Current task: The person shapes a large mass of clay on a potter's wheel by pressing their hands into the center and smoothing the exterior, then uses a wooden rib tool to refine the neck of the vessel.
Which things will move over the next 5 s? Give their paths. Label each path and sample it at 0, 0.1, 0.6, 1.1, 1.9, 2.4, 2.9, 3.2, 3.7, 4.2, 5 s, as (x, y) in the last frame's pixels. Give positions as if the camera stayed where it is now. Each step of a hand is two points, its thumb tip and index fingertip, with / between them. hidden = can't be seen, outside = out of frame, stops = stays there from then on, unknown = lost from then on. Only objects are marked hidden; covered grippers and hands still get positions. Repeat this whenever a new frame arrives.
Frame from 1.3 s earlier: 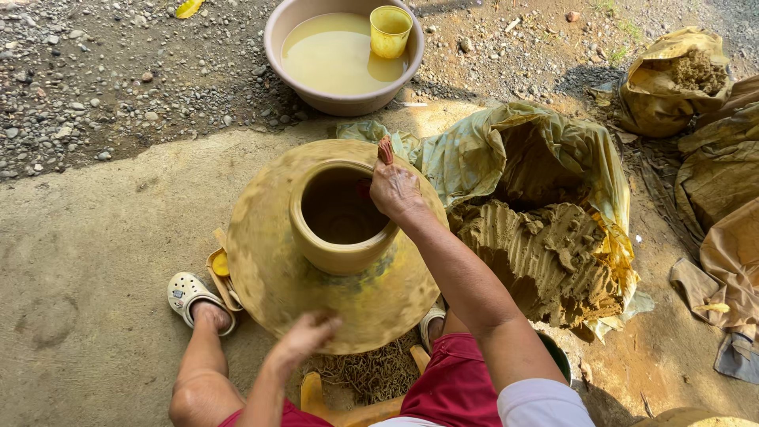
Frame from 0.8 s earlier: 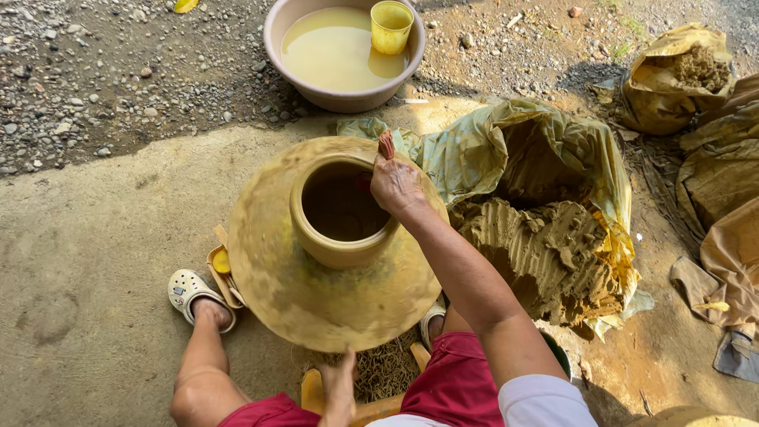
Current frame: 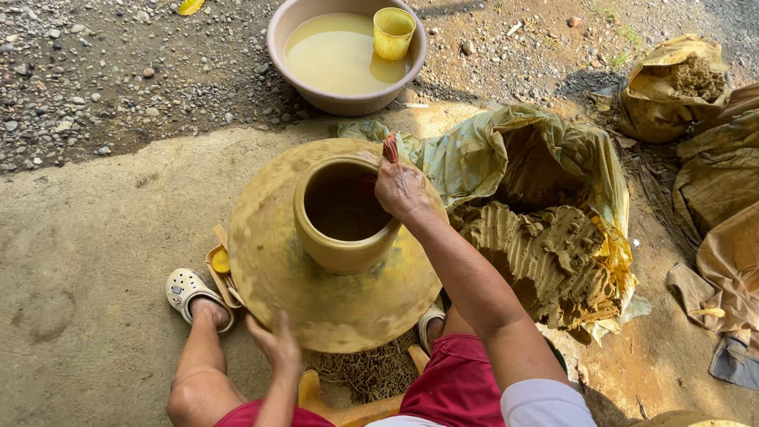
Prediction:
red cloth strip: (388, 158) (389, 158) (390, 160) (394, 159) (393, 159) (394, 169) (392, 184) stops
left hand: (283, 311)/(247, 317) (248, 268)/(217, 264) (397, 371)/(391, 366) (244, 261)/(246, 249) (399, 371)/(396, 364) (398, 372)/(394, 361) stops

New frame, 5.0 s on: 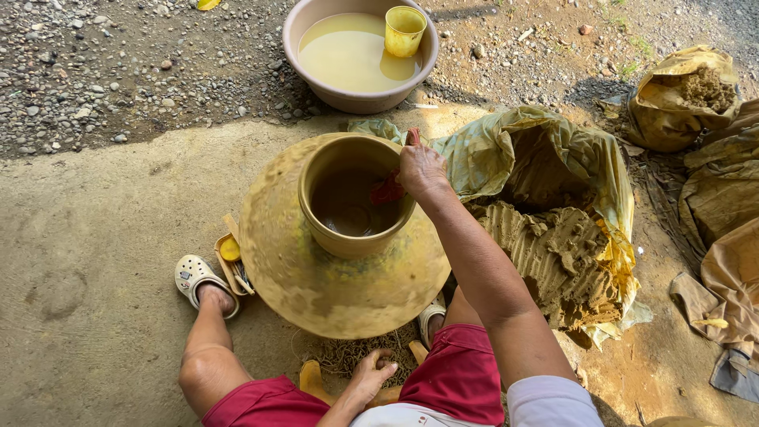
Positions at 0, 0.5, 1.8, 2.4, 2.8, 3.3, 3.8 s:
red cloth strip: (400, 176) (400, 177) (604, 297) (557, 315) stops
left hand: (396, 366)/(390, 354) (396, 364)/(391, 351) (368, 359)/(362, 345) (356, 363)/(349, 351) (356, 365)/(341, 354) (296, 287)/(265, 268) (377, 363)/(373, 357)
right hand: (398, 180)/(408, 167) (404, 177)/(411, 166) (586, 296)/(580, 284) (491, 334)/(513, 333) (496, 345)/(507, 337) (542, 413)/(538, 409) (507, 204)/(510, 193)

